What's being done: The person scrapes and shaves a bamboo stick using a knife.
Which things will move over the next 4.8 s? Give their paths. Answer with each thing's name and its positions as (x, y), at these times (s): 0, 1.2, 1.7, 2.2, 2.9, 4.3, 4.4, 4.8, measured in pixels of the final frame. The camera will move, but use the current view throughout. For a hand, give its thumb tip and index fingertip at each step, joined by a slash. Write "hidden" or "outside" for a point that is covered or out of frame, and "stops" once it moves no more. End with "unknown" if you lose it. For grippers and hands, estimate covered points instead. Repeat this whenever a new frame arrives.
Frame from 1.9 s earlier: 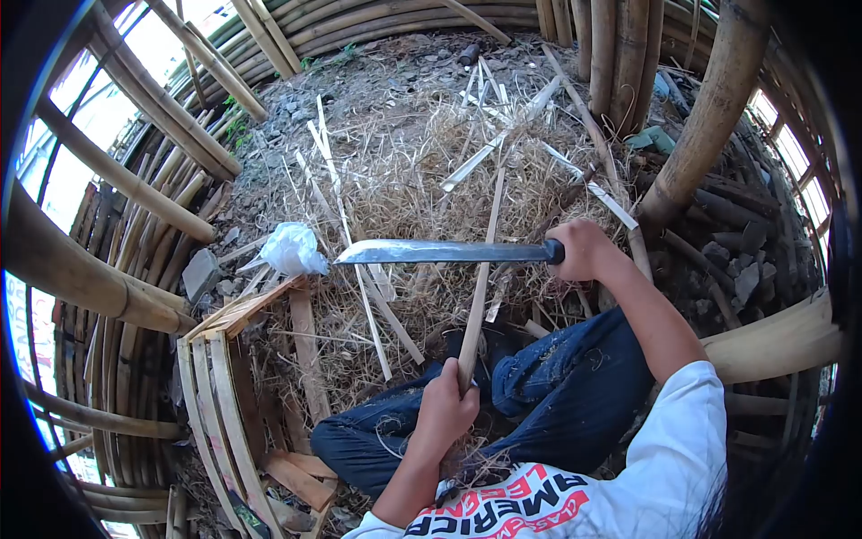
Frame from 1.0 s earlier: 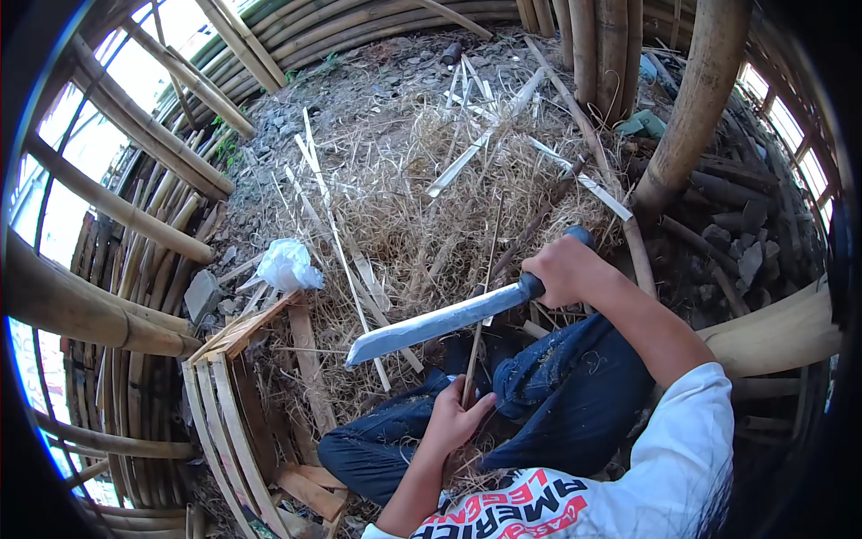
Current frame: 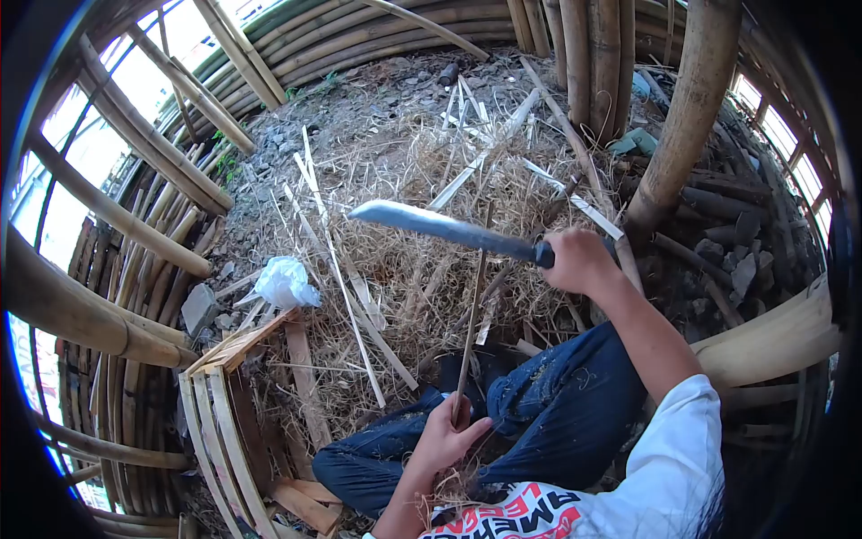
long machete with black handle: (465, 233) (444, 311) (437, 325) (442, 279) (455, 304) (466, 278) (473, 280) (440, 313)
flat bamboo stick: (475, 302) (473, 300) (456, 298) (466, 306) (478, 305) (472, 309) stops
left hand: (491, 420)/(467, 416) (490, 399)/(468, 393) (479, 403)/(454, 399) (484, 401)/(459, 399) (492, 405)/(468, 403) (482, 410)/(458, 404) (484, 411)/(461, 405) (477, 417)/(452, 410)
right hand: (549, 264)/(550, 252) (529, 308)/(526, 294) (523, 299)/(520, 286) (535, 289)/(531, 275) (542, 296)/(538, 284) (549, 269)/(553, 256) (554, 268)/(558, 256) (525, 278)/(527, 268)

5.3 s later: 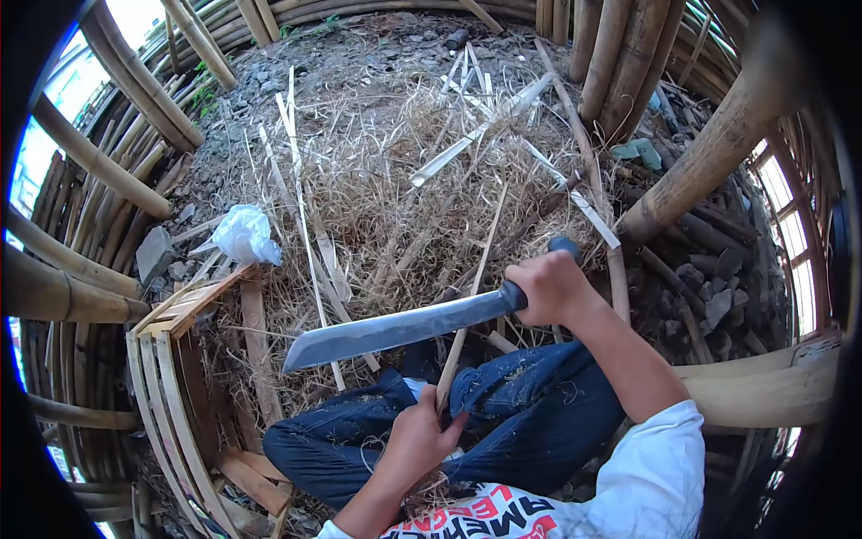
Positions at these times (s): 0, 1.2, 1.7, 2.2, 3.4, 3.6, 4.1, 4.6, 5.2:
long machete with black handle: (428, 322) (428, 310) (501, 193) (484, 216) (481, 226) (427, 318) (478, 208) (520, 172) (438, 335)
flat bamboo stick: (473, 296) (471, 304) (489, 312) (479, 316) (472, 304) (494, 305) (491, 315) (486, 311) (470, 310)
left hand: (466, 416)/(438, 405) (467, 424)/(440, 409) (485, 429)/(458, 418) (483, 429)/(454, 422) (476, 425)/(446, 416) (486, 430)/(456, 421) (489, 430)/(461, 421) (484, 432)/(455, 420) (468, 439)/(451, 417)
right hand: (521, 299)/(523, 285) (520, 308)/(523, 291) (569, 262)/(575, 254) (567, 275)/(565, 263) (561, 273)/(563, 262) (524, 306)/(525, 291) (553, 279)/(556, 271) (575, 257)/(581, 255) (528, 321)/(530, 305)

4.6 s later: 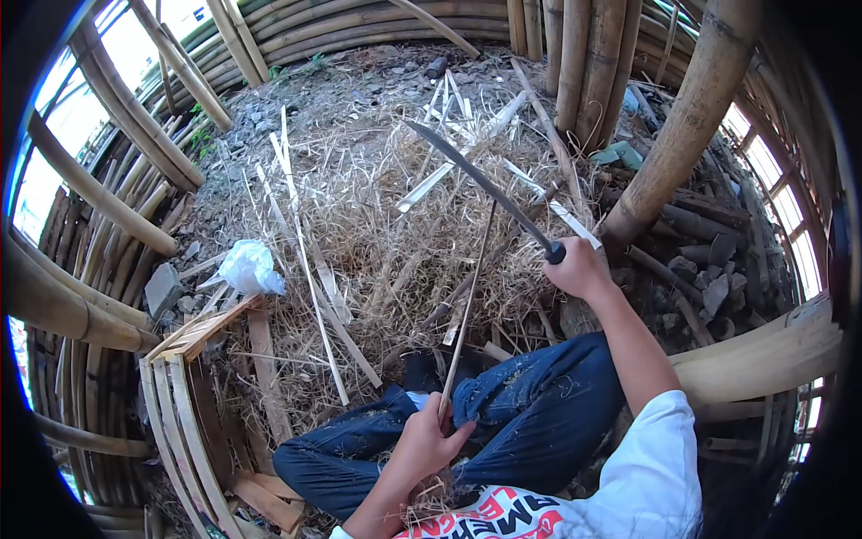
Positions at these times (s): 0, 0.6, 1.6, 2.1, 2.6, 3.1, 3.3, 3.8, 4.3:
long machete with black handle: (490, 187) (428, 340) (428, 318) (432, 297) (420, 303) (434, 283) (443, 273) (426, 288) (447, 257)
flat bamboo stick: (467, 314) (453, 314) (451, 313) (447, 314) (436, 312) (446, 313) (454, 311) (463, 319) (467, 317)
left hand: (476, 426)/(447, 416) (461, 433)/(445, 414) (468, 441)/(449, 418) (464, 440)/(444, 419) (459, 440)/(438, 421) (467, 436)/(444, 418) (470, 438)/(447, 419) (471, 445)/(453, 426) (469, 446)/(453, 428)
right hand: (550, 258)/(556, 256) (510, 320)/(509, 306) (511, 306)/(510, 294) (515, 285)/(515, 273) (509, 300)/(510, 286) (519, 289)/(521, 274) (528, 296)/(529, 284) (519, 302)/(521, 291) (535, 271)/(539, 262)

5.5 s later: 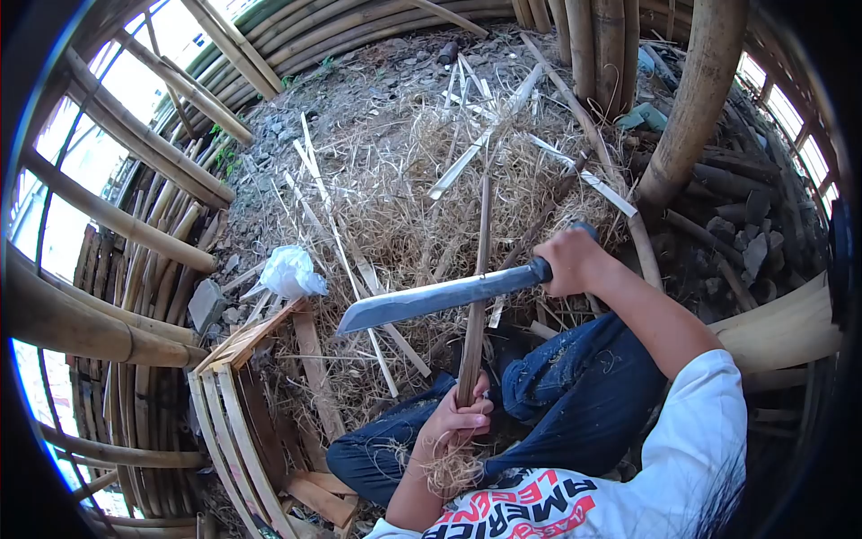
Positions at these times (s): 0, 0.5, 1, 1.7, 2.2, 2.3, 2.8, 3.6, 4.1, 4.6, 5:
long machete with black handle: (465, 291) (462, 289) (453, 290) (473, 233) (467, 246) (468, 274) (477, 216) (478, 209) (458, 244) (472, 210) (495, 178)
flat bamboo stick: (480, 294) (481, 300) (495, 303) (495, 307) (493, 308) (492, 305) (489, 310) (505, 312) (498, 311) (494, 310) (507, 315)
left hand: (487, 419)/(474, 396) (495, 424)/(477, 400) (505, 432)/(486, 410) (505, 433)/(489, 410) (501, 430)/(505, 376) (500, 430)/(493, 363) (501, 437)/(488, 370) (510, 439)/(495, 371) (507, 444)/(495, 373) (504, 450)/(490, 377) (511, 441)/(498, 373)
right hand: (548, 281)/(547, 265) (545, 286)/(542, 270) (546, 293)/(543, 279) (563, 258)/(564, 246) (562, 271)/(560, 258) (561, 280)/(558, 265) (566, 245)/(567, 237) (563, 248)/(565, 236) (563, 262)/(565, 255) (567, 238)/(570, 228) (579, 237)/(576, 225)

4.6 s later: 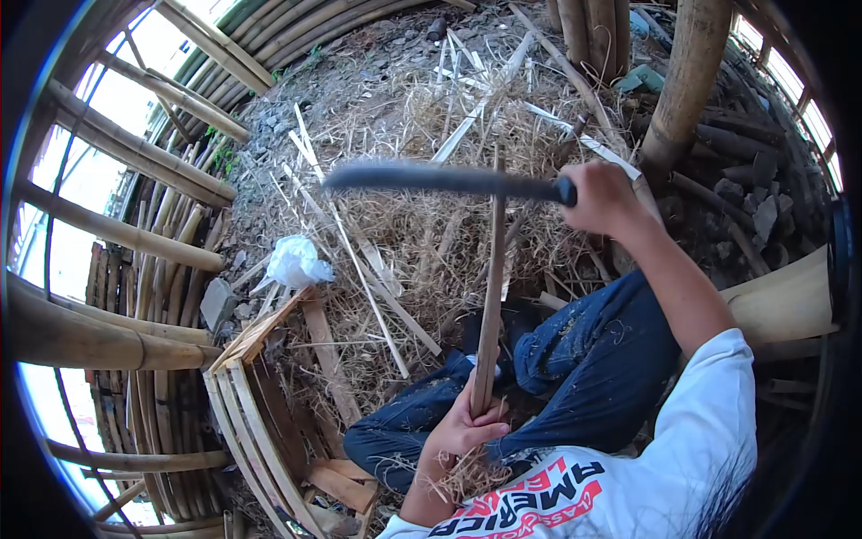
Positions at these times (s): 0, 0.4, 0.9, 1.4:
long machete with black handle: (465, 181) (487, 147) (499, 147) (532, 131)
flat bamboo stick: (494, 283) (509, 288) (522, 276) (474, 271)
left hand: (512, 429)/(495, 353) (520, 419)/(504, 348) (523, 431)/(514, 354) (498, 392)/(493, 370)
right hand: (566, 203)/(569, 192) (579, 201)/(575, 189) (575, 206)/(577, 197) (587, 194)/(596, 200)

